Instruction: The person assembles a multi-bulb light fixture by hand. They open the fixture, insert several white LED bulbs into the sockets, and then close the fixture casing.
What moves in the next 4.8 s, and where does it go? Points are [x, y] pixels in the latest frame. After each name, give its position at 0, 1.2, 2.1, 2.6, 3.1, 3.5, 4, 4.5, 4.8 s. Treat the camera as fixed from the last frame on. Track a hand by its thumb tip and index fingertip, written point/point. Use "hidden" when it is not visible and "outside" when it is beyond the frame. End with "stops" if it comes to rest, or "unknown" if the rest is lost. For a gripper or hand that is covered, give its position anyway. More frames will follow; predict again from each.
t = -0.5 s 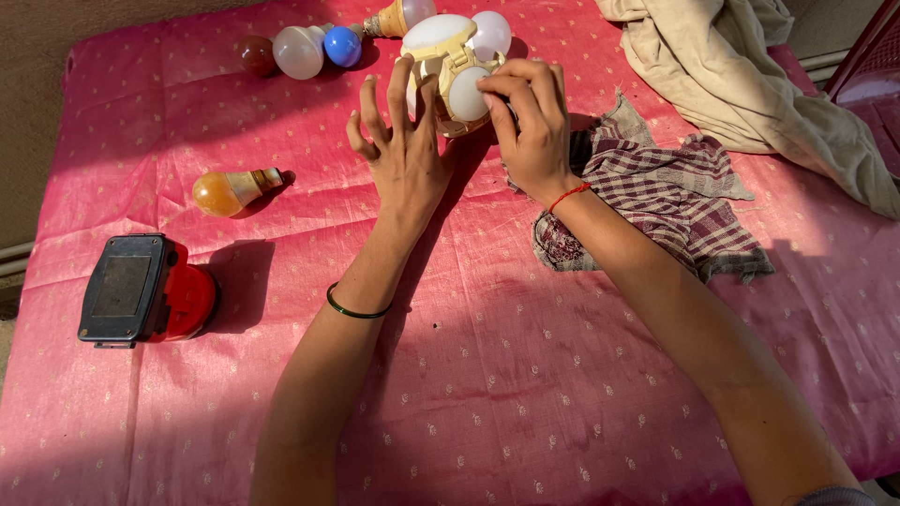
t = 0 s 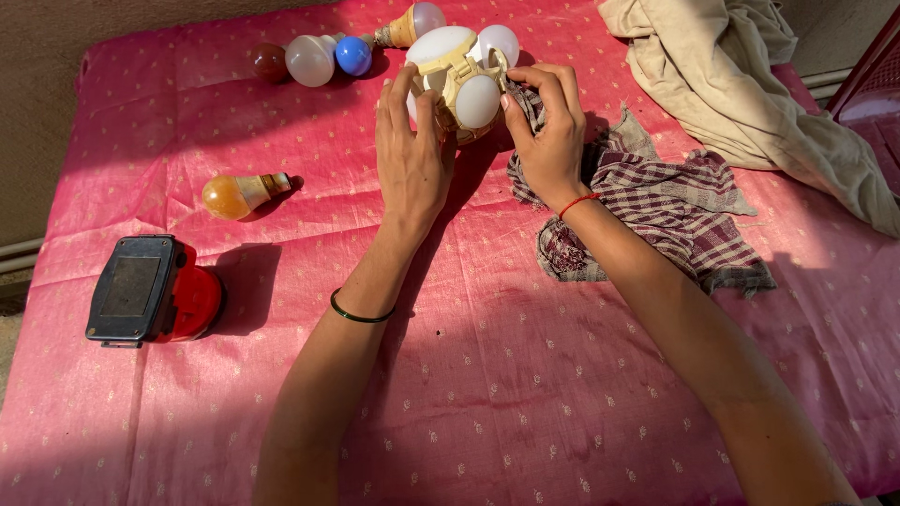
white ball-shaped folding LED fixture: [456, 84] [478, 86] [436, 77] [412, 65] [388, 68] [383, 64] [416, 71] [429, 75] [445, 77]
left hand: [441, 124]/[432, 85] [502, 160]/[419, 54] [450, 125]/[398, 69] [379, 102]/[430, 89] [371, 97]/[409, 86] [349, 100]/[409, 89] [410, 96]/[447, 105] [425, 106]/[425, 95] [432, 118]/[433, 96]
right hand: [507, 98]/[513, 74] [536, 88]/[541, 43] [460, 159]/[473, 106] [440, 170]/[437, 117] [476, 129]/[448, 98] [478, 129]/[458, 101] [471, 138]/[476, 86] [491, 122]/[501, 88] [539, 79]/[531, 79]

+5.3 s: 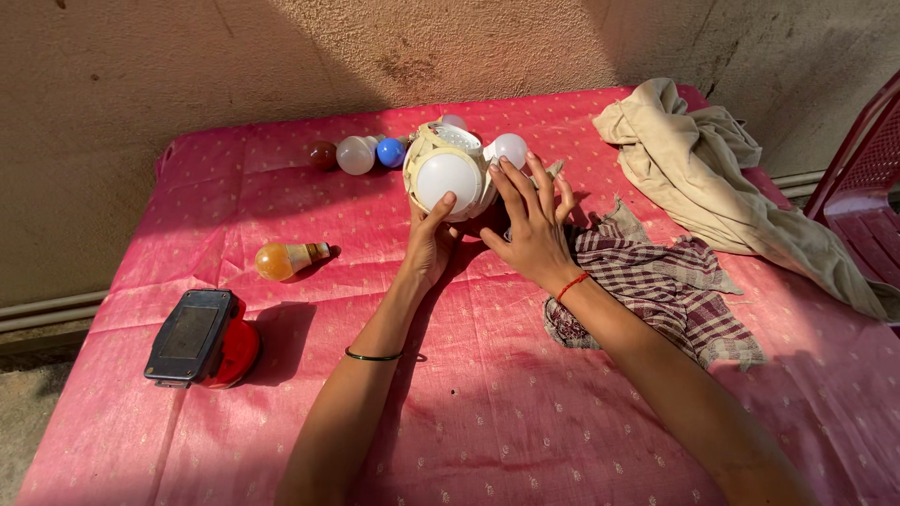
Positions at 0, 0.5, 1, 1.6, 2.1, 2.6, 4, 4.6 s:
white ball-shaped folding LED fixture: [449, 170] [572, 109] [555, 98] [530, 102] [500, 113] stops
maroon checkered cloth: [647, 284] [614, 277] [598, 265] [604, 267] [627, 277] [633, 277] [630, 272] [629, 269]
white LED bulb: [505, 152] [505, 152] [505, 152] [505, 152] [505, 152] [503, 172] [435, 148] [442, 148]
left hand: [453, 203]/[430, 180] [513, 245]/[492, 176] [517, 240]/[512, 204] [518, 231]/[513, 207] [505, 219]/[497, 202] [505, 190]/[478, 155] [443, 143]/[425, 150] [448, 142]/[424, 145]
right hand: [482, 236]/[497, 171] [540, 149]/[608, 107] [537, 131]/[592, 76] [541, 154]/[592, 89] [514, 201]/[523, 196] [513, 206]/[517, 197] [516, 202]/[521, 198] [518, 200]/[523, 197]

